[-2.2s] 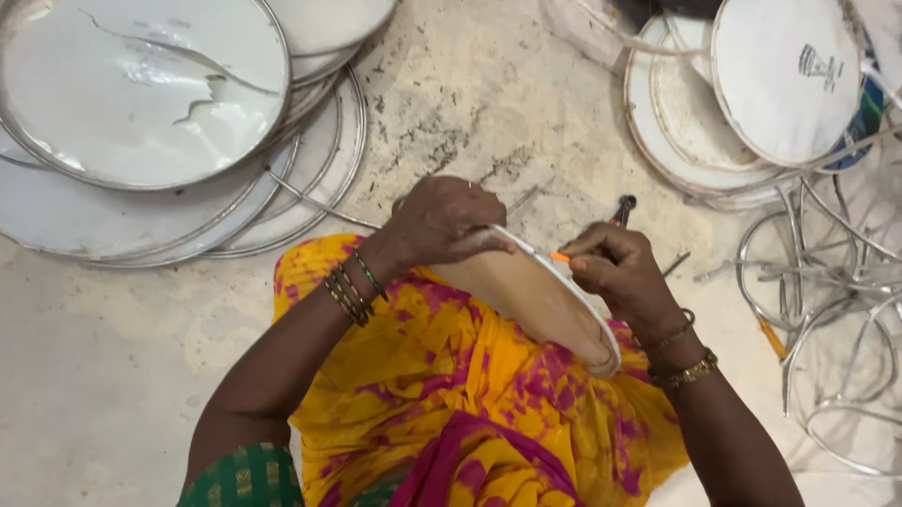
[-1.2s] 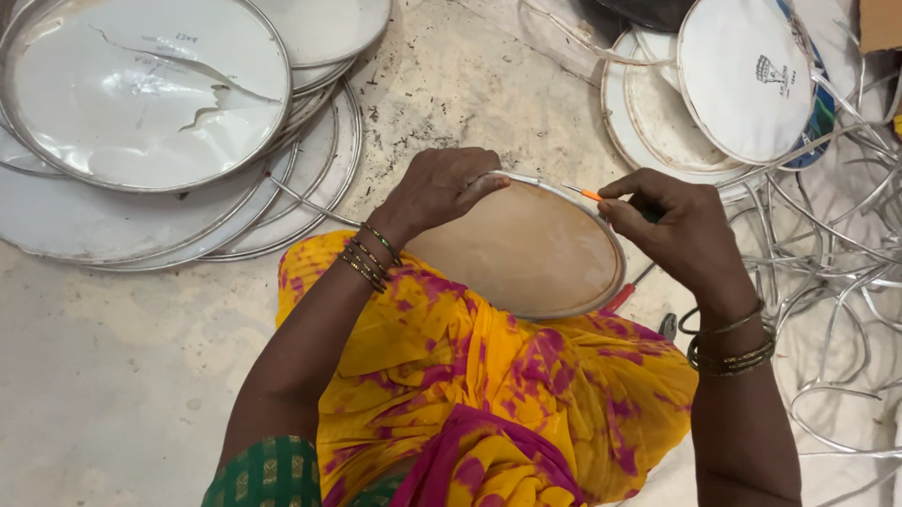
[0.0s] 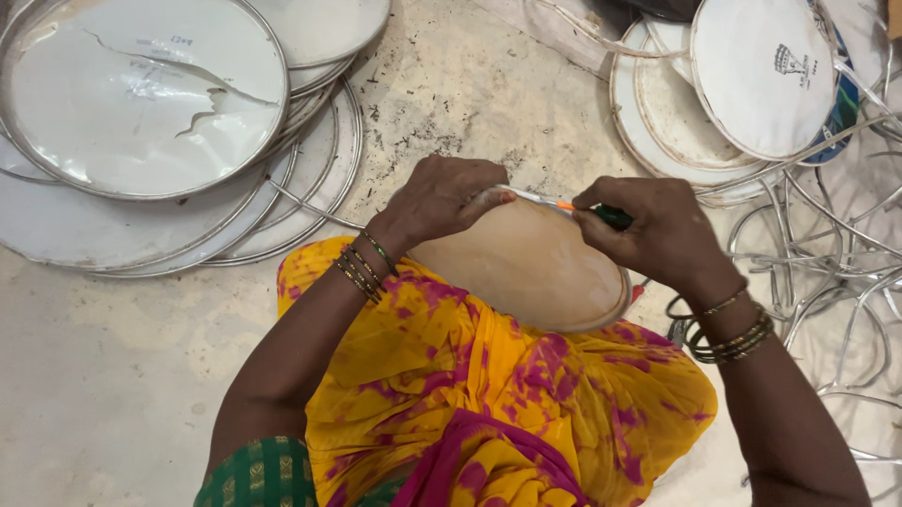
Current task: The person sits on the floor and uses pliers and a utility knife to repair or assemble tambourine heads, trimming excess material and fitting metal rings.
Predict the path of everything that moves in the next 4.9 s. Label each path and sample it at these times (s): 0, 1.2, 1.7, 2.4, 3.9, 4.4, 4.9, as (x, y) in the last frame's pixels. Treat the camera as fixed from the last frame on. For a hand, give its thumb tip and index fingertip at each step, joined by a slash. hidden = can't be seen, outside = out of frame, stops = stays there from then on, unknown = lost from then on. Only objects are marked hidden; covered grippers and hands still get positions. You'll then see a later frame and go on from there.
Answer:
tan drum head with metal rim: (519, 259) (496, 237) (531, 272) (527, 277) (516, 279) (522, 277) (501, 258)
small green and orange screwdriver: (589, 213) (532, 191) (601, 235) (568, 229) (561, 244) (566, 234) (563, 207)
left hand: (511, 193)/(489, 193) (504, 174)/(489, 158) (500, 221)/(476, 206) (503, 232)/(474, 216) (498, 226)/(461, 215) (502, 219)/(466, 212) (492, 187)/(462, 191)
right hand: (580, 220)/(582, 208) (519, 191)/(531, 183) (593, 247)/(593, 228) (564, 242)/(563, 227) (563, 246)/(564, 251) (562, 231)/(563, 242) (551, 203)/(564, 207)

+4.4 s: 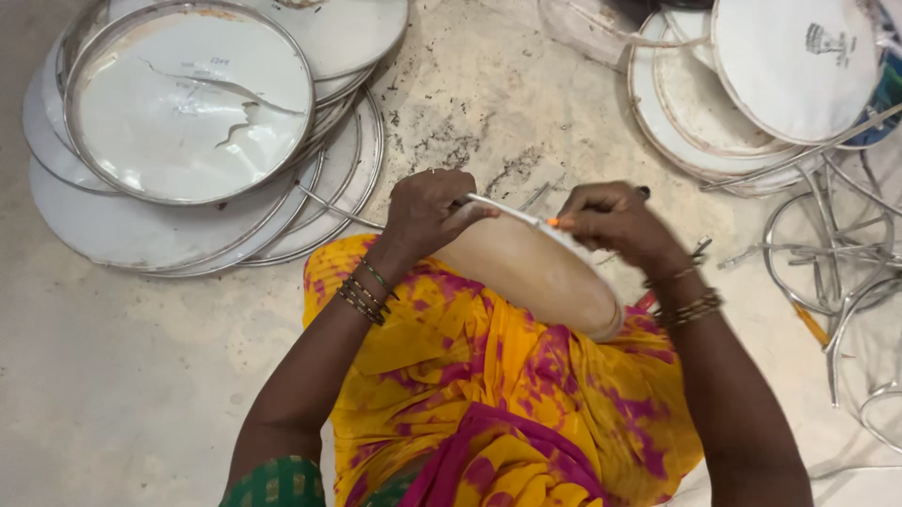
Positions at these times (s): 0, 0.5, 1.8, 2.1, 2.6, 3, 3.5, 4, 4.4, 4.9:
tan drum head with metal rim: (521, 268) (501, 250) stops
small green and orange screwdriver: (565, 223) (557, 195) (568, 216) (568, 215) (565, 220) (564, 218) (568, 219) (569, 220) (566, 222) (560, 221)
left hand: (498, 211)/(463, 206) (488, 179)/(459, 186) (501, 182)/(465, 189) (501, 181)/(463, 188) (503, 188)/(462, 195) (505, 187)/(465, 193) (507, 186)/(466, 193) stops
right hand: (561, 220)/(562, 231) (545, 192)/(558, 195) (561, 213)/(571, 213) (560, 215)/(573, 215) (562, 221)/(571, 219) (563, 221)/(571, 218) (564, 220)/(573, 217) (567, 220)/(575, 217) (566, 221)/(573, 223) (561, 223)/(565, 224)

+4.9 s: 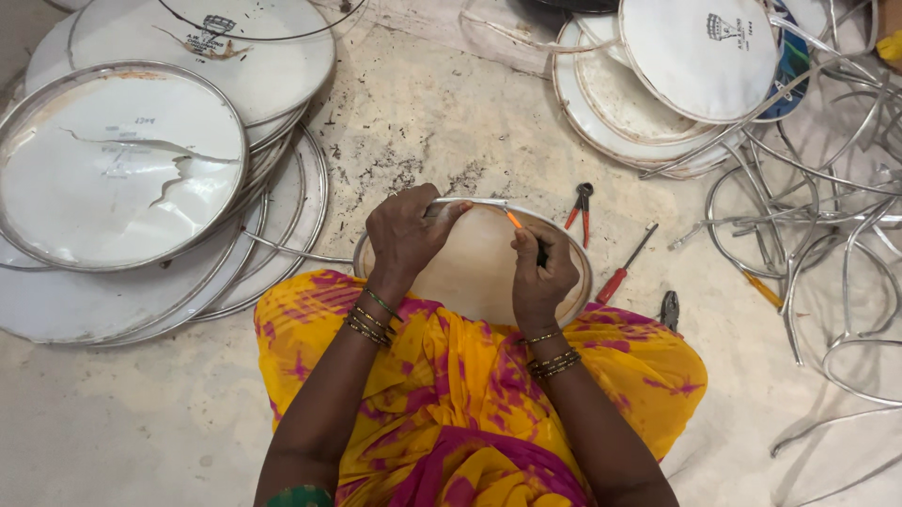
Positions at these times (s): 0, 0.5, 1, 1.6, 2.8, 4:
tan drum head with metal rim: (472, 265) (492, 279) (506, 291) (492, 281) (451, 217) (527, 205)
small green and orange screwdriver: (521, 228) (537, 236) (507, 249) (502, 217) (418, 179) (471, 208)
left hand: (469, 203)/(435, 213) (467, 234)/(426, 233) (465, 252)/(423, 253) (450, 224)/(421, 234) (409, 171)/(401, 165) (456, 210)/(463, 190)
right hand: (522, 230)/(527, 230) (529, 231)/(537, 226) (511, 243)/(512, 264) (515, 225)/(533, 228) (457, 166)/(481, 171) (478, 194)/(473, 205)

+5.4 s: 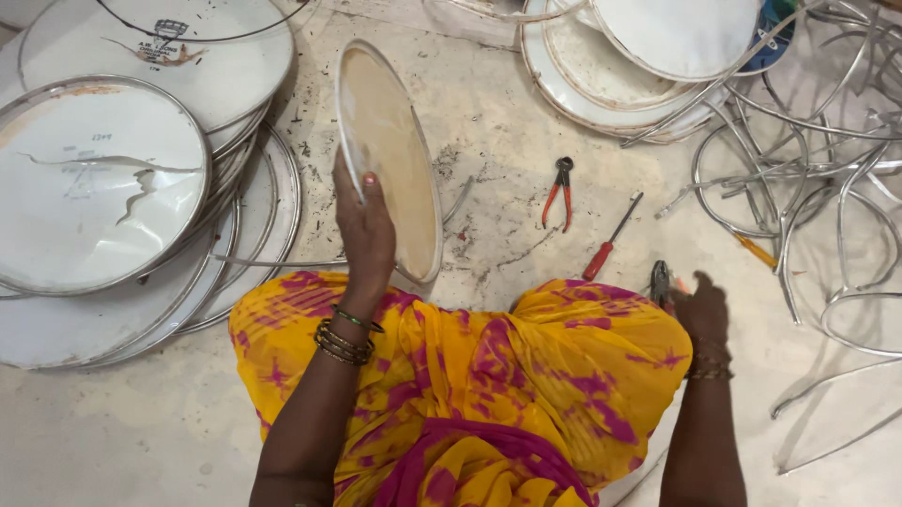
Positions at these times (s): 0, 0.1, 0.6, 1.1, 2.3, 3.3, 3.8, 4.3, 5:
tan drum head with metal rim: (390, 159) (378, 147) (208, 146) (154, 166) (387, 146) (383, 143) (368, 153) (389, 123) (427, 102)
large red-handled combination pliers: (660, 289) (660, 289) (660, 289) (660, 289) (646, 288) (412, 310) (372, 300) (348, 297) (384, 291)
long curved metal strip: (327, 263) (327, 263) (327, 263) (376, 256) hidden hidden hidden hidden hidden
left hand: (370, 177)/(343, 146) (348, 166)/(321, 134) (184, 196)/(133, 182) (119, 265)/(63, 261) (366, 179)/(324, 144) (360, 150)/(338, 125) (337, 165)/(330, 145) (320, 182)/(319, 152) (380, 169)/(375, 138)
right hand: (667, 289)/(696, 273) (650, 297)/(673, 282) (560, 193)/(565, 166) (463, 234)/(459, 235) (646, 310)/(654, 309) (471, 327)/(435, 317) (449, 328)/(412, 328) (456, 332)/(450, 352) (429, 313)/(393, 299)

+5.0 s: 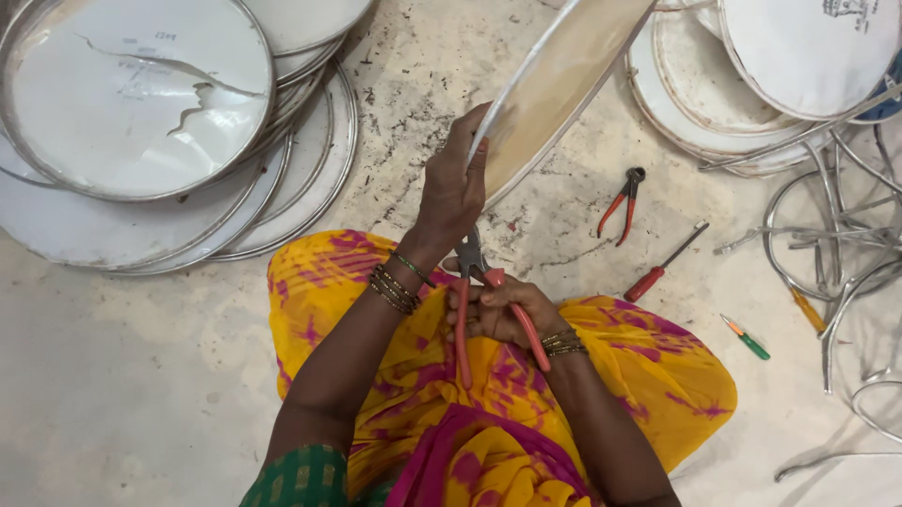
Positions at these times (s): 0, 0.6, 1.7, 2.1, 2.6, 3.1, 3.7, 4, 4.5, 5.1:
tan drum head with metal rim: (558, 77) (568, 100) (654, 66) (652, 46) (644, 51) (599, 135) (598, 133) (611, 123) (589, 137) (545, 134)
large red-handled combination pliers: (478, 279) (487, 284) (604, 282) (602, 282) (615, 300) (571, 298) (562, 292) (577, 282) (557, 296) (513, 313)
left hand: (483, 139)/(487, 103) (507, 120)/(513, 79) (643, 96)/(653, 49) (638, 93)/(640, 57) (629, 93)/(626, 57) (601, 99)/(597, 62) (598, 100)/(576, 55) (597, 100)/(598, 64) (539, 69)/(531, 67) (492, 72)/(492, 69)
right hand: (488, 300)/(450, 274) (495, 304)/(465, 288) (597, 310)/(561, 276) (595, 311)/(567, 274) (601, 332)/(568, 278) (560, 327)/(525, 271) (552, 315)/(519, 266) (563, 293)/(543, 280) (526, 316)/(514, 287) (488, 341)/(476, 310)

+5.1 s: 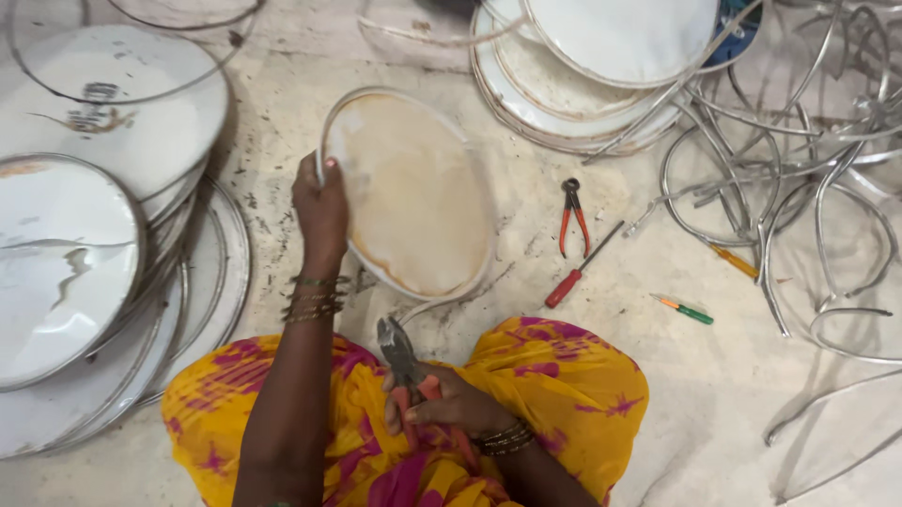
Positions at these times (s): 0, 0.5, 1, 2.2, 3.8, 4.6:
tan drum head with metal rim: (407, 194) (317, 195) (334, 200) (341, 196) (347, 177) (390, 140)
large red-handled combination pliers: (413, 383) (393, 392) (398, 384) (398, 377) (407, 351) (433, 336)
left hand: (331, 160)/(335, 156) (263, 157)/(236, 132) (291, 155)/(264, 130) (310, 152)/(278, 128) (331, 169)/(298, 139) (383, 194)/(392, 205)
right hand: (408, 415)/(390, 386) (399, 424)/(363, 397) (404, 420)/(366, 387) (400, 408)/(367, 371) (408, 372)/(381, 356) (430, 348)/(420, 346)

